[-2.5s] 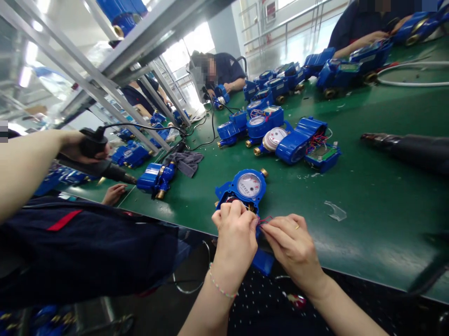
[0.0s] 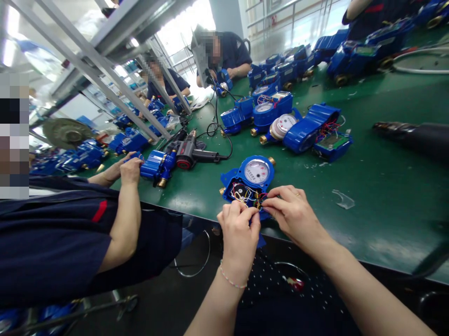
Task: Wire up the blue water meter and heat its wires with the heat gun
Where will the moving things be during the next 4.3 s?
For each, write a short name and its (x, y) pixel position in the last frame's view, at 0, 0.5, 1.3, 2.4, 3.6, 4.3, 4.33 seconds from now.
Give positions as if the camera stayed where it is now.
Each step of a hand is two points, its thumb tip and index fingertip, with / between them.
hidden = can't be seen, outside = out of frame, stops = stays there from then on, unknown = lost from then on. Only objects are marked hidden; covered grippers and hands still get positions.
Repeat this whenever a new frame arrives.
right hand: (266, 206)/(265, 206) (262, 213)/(259, 210) (262, 212)/(259, 212) (263, 209)/(262, 206) (270, 209)/(269, 213) (269, 214)/(268, 217) (270, 214)/(269, 217)

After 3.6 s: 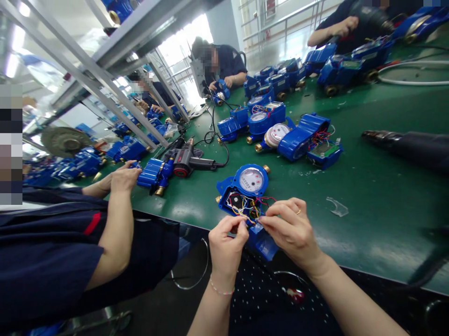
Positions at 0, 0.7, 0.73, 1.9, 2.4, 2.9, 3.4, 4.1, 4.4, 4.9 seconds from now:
left hand: (244, 222)/(248, 221) (251, 220)/(254, 227) (250, 220)/(253, 227) (255, 222)/(261, 224) (256, 222)/(260, 225) (248, 222)/(253, 224) (258, 224)/(261, 224) stops
right hand: (264, 219)/(263, 222) (263, 224)/(261, 227) (264, 224)/(262, 227) (266, 216)/(261, 221) (263, 215)/(261, 222) (265, 215)/(263, 221) (263, 211)/(263, 219) (264, 221)/(259, 218) (263, 220)/(258, 217) (273, 207)/(269, 205)

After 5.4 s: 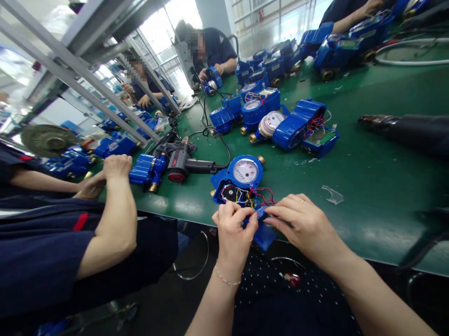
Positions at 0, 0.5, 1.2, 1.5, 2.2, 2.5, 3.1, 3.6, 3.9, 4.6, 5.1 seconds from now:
colored wires of the blue water meter: (250, 199) (249, 197) (249, 198) (251, 198) (252, 198) (252, 199) (241, 200) (239, 200) (240, 201) (242, 203) (245, 205)
left hand: (255, 213)/(255, 215) (255, 212)/(255, 215) (257, 216)/(259, 217) (258, 217)/(261, 218) (261, 222)/(263, 226) (260, 223)/(262, 225) (226, 221)/(227, 223) (237, 206)/(239, 211) (235, 200)/(236, 207) (220, 197)/(223, 204) (240, 213)/(243, 212)
right hand: (268, 218)/(270, 216) (262, 206)/(258, 200) (263, 207)/(260, 208) (269, 214)/(263, 211) (270, 219)/(265, 225) (268, 216)/(262, 221) (289, 226)/(283, 227) (250, 209)/(242, 197) (247, 203)/(243, 205) (261, 208)/(257, 214) (252, 214)/(255, 215)

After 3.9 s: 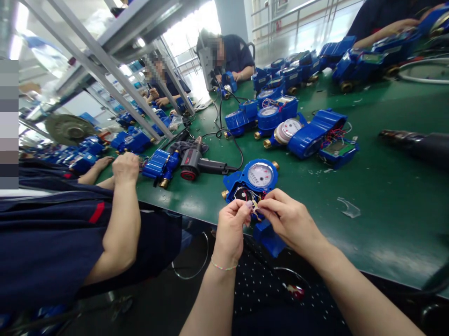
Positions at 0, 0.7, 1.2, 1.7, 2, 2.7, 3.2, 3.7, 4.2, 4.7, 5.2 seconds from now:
left hand: (251, 202)/(250, 210) (235, 198)/(236, 206) (253, 216)/(256, 216) (250, 214)/(251, 214) (255, 221)/(254, 197) (239, 198)/(228, 198) (236, 197)/(225, 201) (258, 217)/(255, 207) (260, 213)/(265, 191) (249, 206)/(241, 186) (250, 208)/(234, 194)
right hand: (261, 207)/(257, 208) (276, 213)/(271, 218) (266, 218)/(269, 219) (263, 216)/(260, 207) (263, 210)/(259, 211) (266, 214)/(260, 216) (271, 214)/(266, 218) (263, 201)/(260, 200) (260, 206)/(258, 203) (265, 204)/(261, 205) (259, 205)/(258, 208)

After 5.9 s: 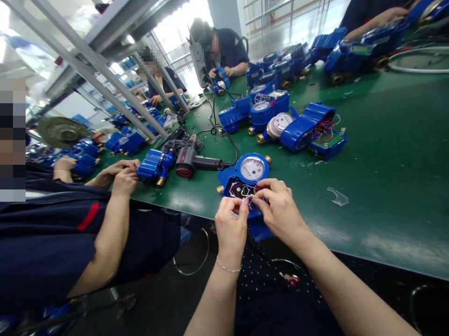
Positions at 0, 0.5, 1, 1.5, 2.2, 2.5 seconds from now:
left hand: (247, 201)/(246, 209) (252, 208)/(253, 217) (244, 203)/(250, 206) (251, 204)/(248, 205) (249, 203)/(240, 200) (247, 202)/(238, 204)

